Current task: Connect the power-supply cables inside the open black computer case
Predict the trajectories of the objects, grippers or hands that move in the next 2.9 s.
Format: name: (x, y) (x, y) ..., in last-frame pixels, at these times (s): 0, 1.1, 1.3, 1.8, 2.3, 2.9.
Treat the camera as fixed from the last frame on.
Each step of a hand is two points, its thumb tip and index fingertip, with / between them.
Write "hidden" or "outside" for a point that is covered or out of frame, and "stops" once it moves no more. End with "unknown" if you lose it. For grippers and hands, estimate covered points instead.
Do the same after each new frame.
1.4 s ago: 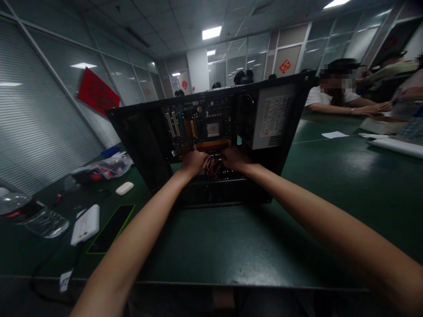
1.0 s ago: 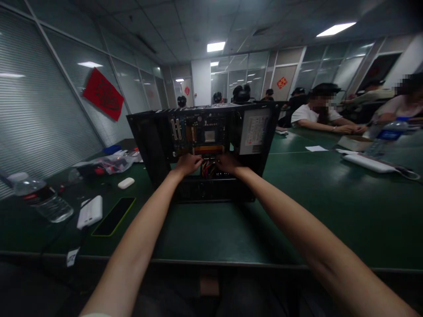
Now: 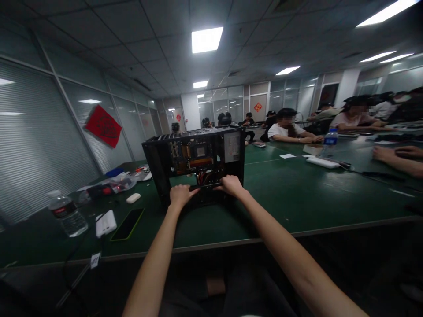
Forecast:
open black computer case: (196, 166) (196, 165) (196, 162) (200, 158) stops
right hand: (212, 188)/(224, 185) (212, 185)/(223, 183) (214, 184)/(222, 182) (215, 183)/(220, 180) (215, 183)/(220, 179) (286, 220)/(279, 211)

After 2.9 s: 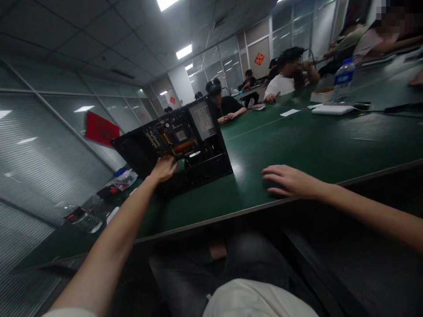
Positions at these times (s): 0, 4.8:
left hand: (178, 165)/(175, 162) (197, 156)/(198, 155)

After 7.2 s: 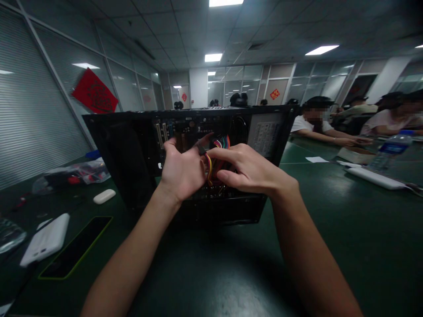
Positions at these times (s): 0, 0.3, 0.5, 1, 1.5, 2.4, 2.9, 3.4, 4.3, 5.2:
multicolored power-supply cable bundle: (215, 160) (223, 156) (228, 154) (232, 154) (228, 157) (203, 183) stops
left hand: (183, 131)/(216, 135) (204, 144)/(222, 152) (210, 153)/(221, 161) (193, 161)/(184, 162) (185, 153)/(180, 151) (195, 166)/(193, 157) (192, 174)/(189, 169) (197, 177)/(191, 172) (197, 174)/(196, 172) (195, 177)/(196, 175)
right hand: (208, 180)/(206, 169) (214, 167)/(228, 175) (222, 159)/(242, 172) (227, 158)/(250, 171) (221, 161)/(244, 172) (203, 173)/(197, 174) (205, 187)/(202, 168) (203, 195)/(204, 169) (206, 182)/(204, 182) (204, 184)/(203, 184)

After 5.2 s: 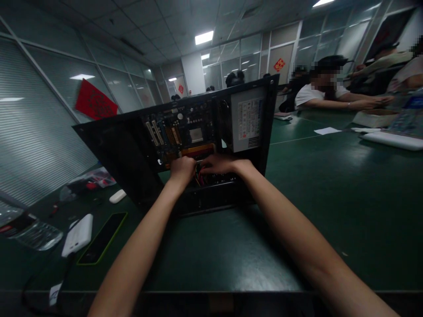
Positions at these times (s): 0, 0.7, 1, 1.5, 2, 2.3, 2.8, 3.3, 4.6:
right hand: (202, 173)/(202, 173) (200, 165)/(202, 170) (202, 168)/(198, 168) (203, 170)/(201, 169) (202, 167)/(202, 165) (202, 167)/(201, 163) (202, 166)/(197, 163) (202, 169)/(201, 164) (202, 166)/(201, 163)

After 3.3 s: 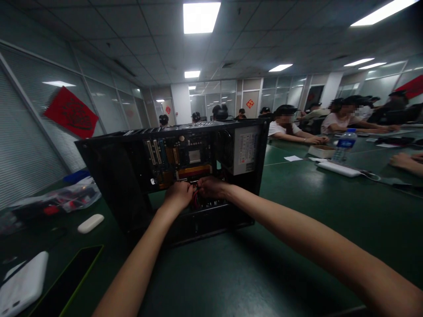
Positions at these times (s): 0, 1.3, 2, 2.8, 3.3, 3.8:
left hand: (193, 186)/(192, 193) (193, 186)/(193, 193) (194, 184)/(191, 190) (195, 184)/(191, 189) (189, 197)/(182, 206) (186, 217)/(175, 217)
right hand: (199, 190)/(199, 185) (199, 187)/(199, 184) (205, 184)/(201, 183) (207, 186)/(205, 188) (207, 209)/(219, 207) (207, 212)/(220, 210)

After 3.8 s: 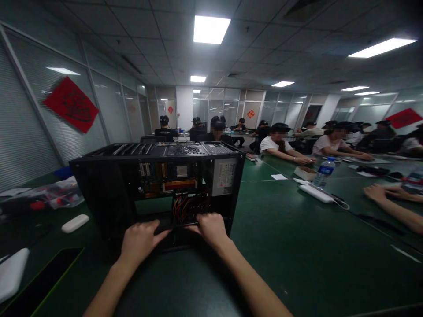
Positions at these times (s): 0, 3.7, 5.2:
open black computer case: (162, 198) (250, 179) (190, 193)
left hand: (167, 229)/(157, 228) (257, 204)/(255, 203) (175, 223)/(168, 224)
right hand: (187, 227)/(200, 225) (264, 193)/(260, 192) (199, 225)/(199, 214)

